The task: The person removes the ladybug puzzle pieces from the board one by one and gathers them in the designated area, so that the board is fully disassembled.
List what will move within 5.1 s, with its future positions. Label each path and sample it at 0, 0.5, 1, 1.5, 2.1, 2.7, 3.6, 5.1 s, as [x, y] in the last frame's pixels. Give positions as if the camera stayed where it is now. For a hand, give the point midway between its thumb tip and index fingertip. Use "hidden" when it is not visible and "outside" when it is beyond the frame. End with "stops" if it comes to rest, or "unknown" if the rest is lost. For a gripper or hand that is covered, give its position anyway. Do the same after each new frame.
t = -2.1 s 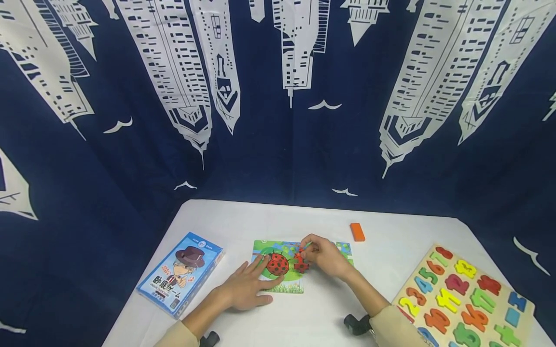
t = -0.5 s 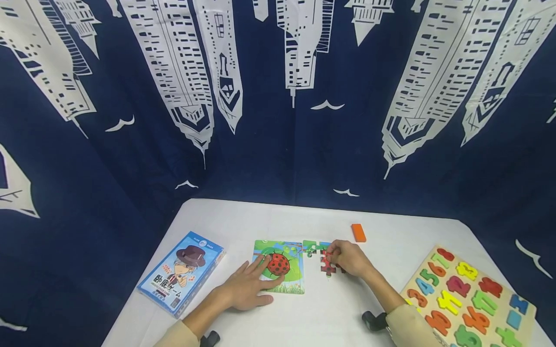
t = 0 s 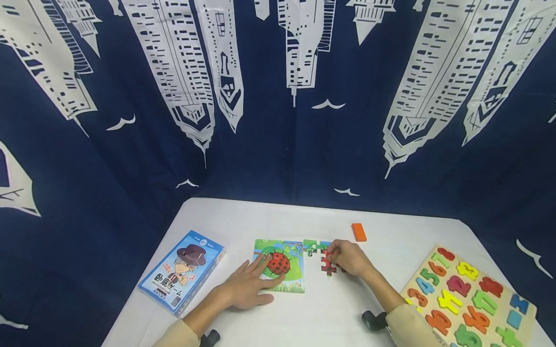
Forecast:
green leaf edge puzzle piece: [263, 265] [263, 265] [263, 265] [263, 265] [263, 265] [263, 264] [263, 264] [312, 260]
left hand: [286, 286] [284, 282] [272, 279] [270, 279] [268, 278] [270, 277] stops
right hand: [334, 257] [333, 255] [310, 255] [282, 260] [276, 262] [276, 259] [274, 260] [322, 257]

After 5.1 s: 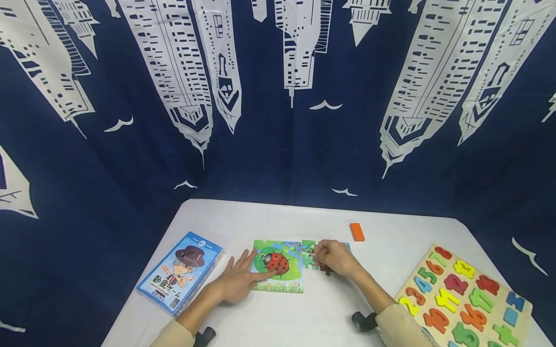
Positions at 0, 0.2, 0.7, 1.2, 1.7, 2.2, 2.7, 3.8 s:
left hand: [272, 276] [272, 276] [271, 276] [270, 276] [270, 275] [270, 275] [281, 286] unknown
right hand: [320, 257] [320, 258] [319, 259] [317, 259] [318, 260] [317, 259] [301, 272] [296, 275]

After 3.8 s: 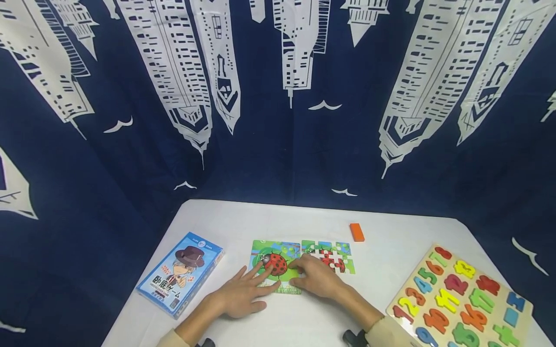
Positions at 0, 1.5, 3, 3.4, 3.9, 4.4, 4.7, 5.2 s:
green grassy corner puzzle piece: [292, 286] [294, 281] [350, 284] stops
right hand: [295, 275] [302, 270] [354, 275] [354, 276] [354, 275] [353, 273] [341, 266] [297, 272]

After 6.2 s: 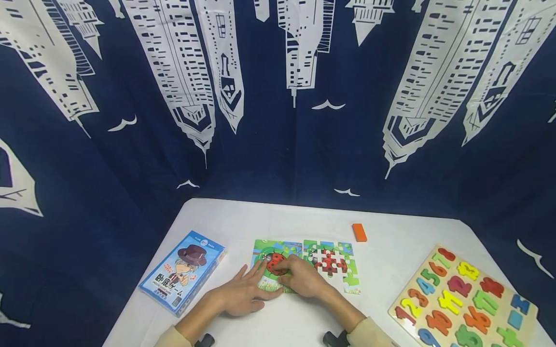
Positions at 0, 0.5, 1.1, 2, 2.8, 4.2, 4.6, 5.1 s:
green grassy edge puzzle piece: [275, 283] [273, 283] [273, 281] [318, 278] [326, 281] [328, 284] [329, 287] [333, 284]
right hand: [281, 275] [279, 277] [281, 276] [320, 273] [332, 277] [331, 280] [325, 276] [286, 278]

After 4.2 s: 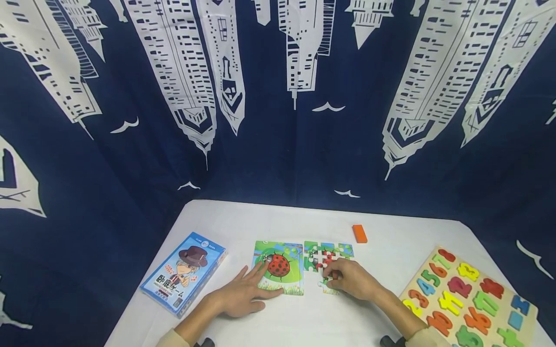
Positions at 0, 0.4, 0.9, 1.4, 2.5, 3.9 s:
left hand: [279, 296] [278, 288] [272, 272] [269, 272] unknown
right hand: [331, 281] [325, 277] [286, 279] [271, 276] [268, 271] unknown

